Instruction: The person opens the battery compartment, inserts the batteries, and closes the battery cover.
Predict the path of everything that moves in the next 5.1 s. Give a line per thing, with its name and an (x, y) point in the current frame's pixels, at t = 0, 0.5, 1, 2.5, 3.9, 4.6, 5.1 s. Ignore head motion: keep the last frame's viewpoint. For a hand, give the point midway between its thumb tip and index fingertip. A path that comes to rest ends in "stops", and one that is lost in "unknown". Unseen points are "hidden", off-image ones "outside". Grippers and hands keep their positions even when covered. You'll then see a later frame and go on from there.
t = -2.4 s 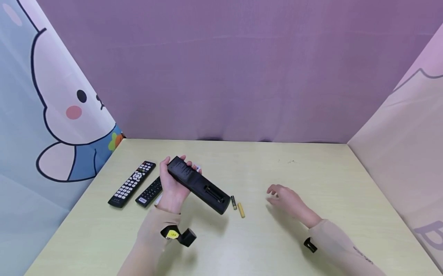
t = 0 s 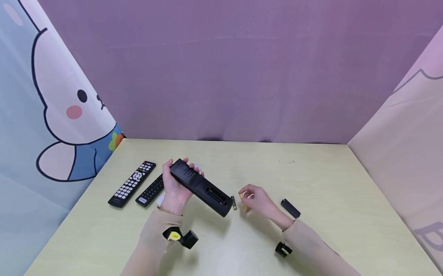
black remote control: (201, 188) (202, 188) (206, 189) (210, 190) (213, 192) (202, 190) (198, 190)
yellow battery: (244, 202) (242, 197) (232, 199) (228, 200) (229, 202) (218, 199) (215, 198)
left hand: (178, 158) (180, 159) (185, 160) (190, 161) (193, 162) (180, 161) (176, 162)
right hand: (240, 198) (240, 194) (233, 200) (230, 204) (233, 205) stops

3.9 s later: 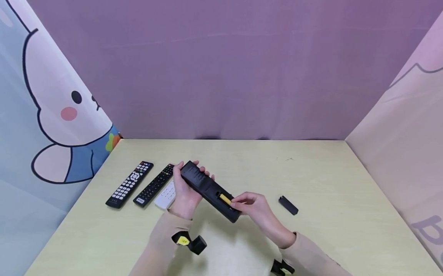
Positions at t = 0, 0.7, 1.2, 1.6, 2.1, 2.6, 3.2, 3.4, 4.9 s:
black remote control: (210, 191) (199, 189) (195, 190) (194, 190) (194, 190) (195, 191) (199, 192) (199, 192) (208, 193)
yellow battery: (226, 200) (216, 198) (212, 197) (211, 197) (211, 198) (212, 198) (215, 200) (215, 200) (223, 203)
black and gold battery: (232, 202) (232, 202) (232, 202) (231, 201) (231, 200) (231, 192) stops
left hand: (189, 161) (177, 160) (172, 161) (171, 162) (171, 162) (172, 163) (176, 164) (177, 164) (185, 165)
right hand: (230, 203) (232, 200) (232, 200) (229, 201) (231, 202) (231, 192) (232, 191) (233, 192) (232, 187)

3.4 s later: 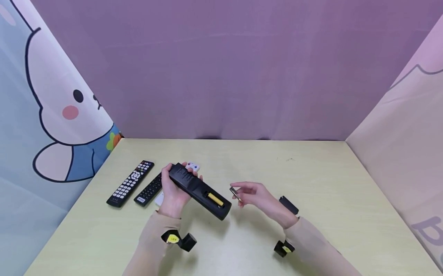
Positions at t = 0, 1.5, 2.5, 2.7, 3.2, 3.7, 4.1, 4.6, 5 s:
black remote control: (199, 191) (208, 193) (212, 192) stops
yellow battery: (216, 199) (224, 202) (224, 199) (223, 198) (230, 203) (229, 202) hidden hidden hidden
black and gold battery: (235, 194) (233, 192) (230, 197) (228, 198) (227, 202) (225, 202) stops
left hand: (178, 163) (186, 164) (191, 162) stops
right hand: (234, 192) (232, 186) (224, 196) (223, 197) (219, 203) (220, 208) stops

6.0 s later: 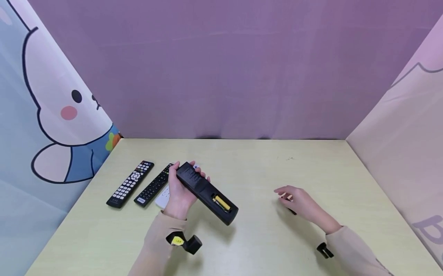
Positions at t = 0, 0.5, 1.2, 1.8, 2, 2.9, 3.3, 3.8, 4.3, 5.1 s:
black battery cover: (290, 208) (290, 208) (287, 204) (278, 199) (272, 198) (251, 198) (244, 198) (237, 202) (233, 203) (229, 208)
right hand: (277, 196) (282, 199) (281, 202) (273, 195) (267, 193) (247, 193) (240, 193) (232, 199) (227, 202) (220, 210)

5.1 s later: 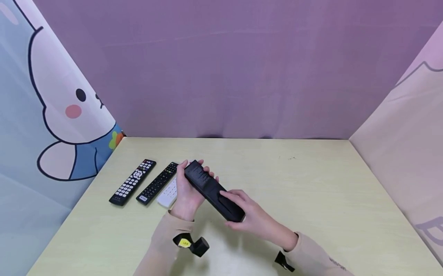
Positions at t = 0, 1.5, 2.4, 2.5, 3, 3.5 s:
black remote control: hidden (217, 189) (221, 182) (222, 183) (215, 185) (208, 190)
right hand: (221, 209) (226, 206) (232, 202) (232, 202) (246, 202) (269, 195)

